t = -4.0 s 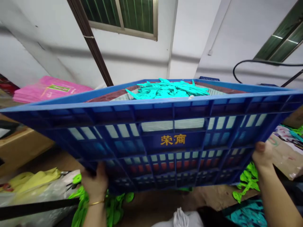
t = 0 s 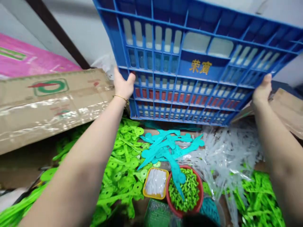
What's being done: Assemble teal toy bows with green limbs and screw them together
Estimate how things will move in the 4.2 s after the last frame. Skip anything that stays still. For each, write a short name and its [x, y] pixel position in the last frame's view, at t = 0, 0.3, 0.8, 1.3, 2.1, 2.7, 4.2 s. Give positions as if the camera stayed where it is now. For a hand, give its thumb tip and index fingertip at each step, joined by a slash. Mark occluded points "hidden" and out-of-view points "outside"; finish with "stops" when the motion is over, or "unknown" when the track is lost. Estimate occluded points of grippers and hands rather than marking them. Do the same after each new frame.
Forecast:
large blue crate of teal bow parts: [192, 69] [185, 72] [184, 79] [186, 80] [187, 81] [192, 78] [238, 23]
left hand: [137, 76]/[125, 67] [146, 77]/[137, 70] [150, 98]/[140, 89] [150, 101]/[142, 92] [149, 102]/[139, 92] [148, 98]/[136, 89] [168, 141]/[163, 146]

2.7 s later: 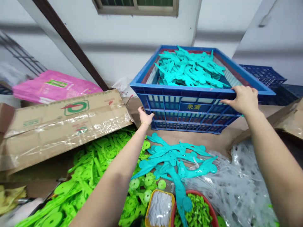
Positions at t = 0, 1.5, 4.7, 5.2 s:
large blue crate of teal bow parts: [194, 91] [249, 16] hidden hidden
left hand: [153, 112]/[142, 104] [169, 160]/[164, 165] unknown
right hand: [220, 98]/[230, 90] [286, 135]/[300, 144] outside/[223, 214] [214, 190]/[215, 187]

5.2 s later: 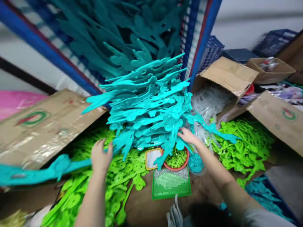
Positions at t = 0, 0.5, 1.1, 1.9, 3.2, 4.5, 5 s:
teal bow body: [59, 167] [60, 170] [43, 101] hidden hidden hidden hidden
teal bow body: [212, 129] [220, 129] [189, 97] [160, 92] [156, 87] [166, 91] [168, 103]
left hand: [113, 144]/[110, 138] [82, 162]/[80, 162] [63, 131]/[65, 121] [51, 89]/[53, 89] [152, 100]/[139, 77] [186, 108]/[167, 94] [171, 143]/[162, 136]
right hand: [177, 131]/[179, 130] [215, 133]/[217, 127] [185, 117]/[187, 100] [156, 98]/[155, 93] [154, 89]/[157, 86] [291, 137]/[299, 135] unknown

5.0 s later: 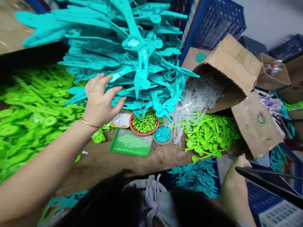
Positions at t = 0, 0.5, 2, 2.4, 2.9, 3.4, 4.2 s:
green perforated screw tray: [132, 143] [132, 143] [132, 143] [132, 143] [132, 143] [132, 143] [136, 152]
pile of green bow limbs: [38, 120] [38, 120] [38, 120] [41, 119] [58, 118] [40, 117] [40, 127]
left hand: [126, 98]/[120, 89] [81, 131]/[79, 124] [65, 178]/[68, 174] outside [8, 122]/outside [1, 155]/[8, 147] [120, 159]/[119, 155]

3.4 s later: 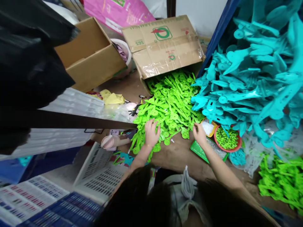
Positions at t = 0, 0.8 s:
pile of green bow limbs: [168, 107] [164, 113]
left hand: [159, 126]/[158, 121] [197, 157]/[195, 153]
right hand: [193, 127]/[192, 123] [213, 160]/[214, 157]

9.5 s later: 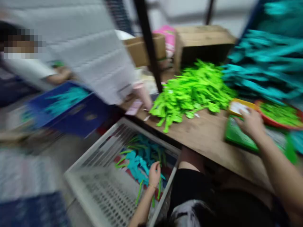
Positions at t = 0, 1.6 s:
left hand: [158, 165]/[161, 164] [247, 152]/[260, 152]
right hand: [233, 114]/[237, 110] outside

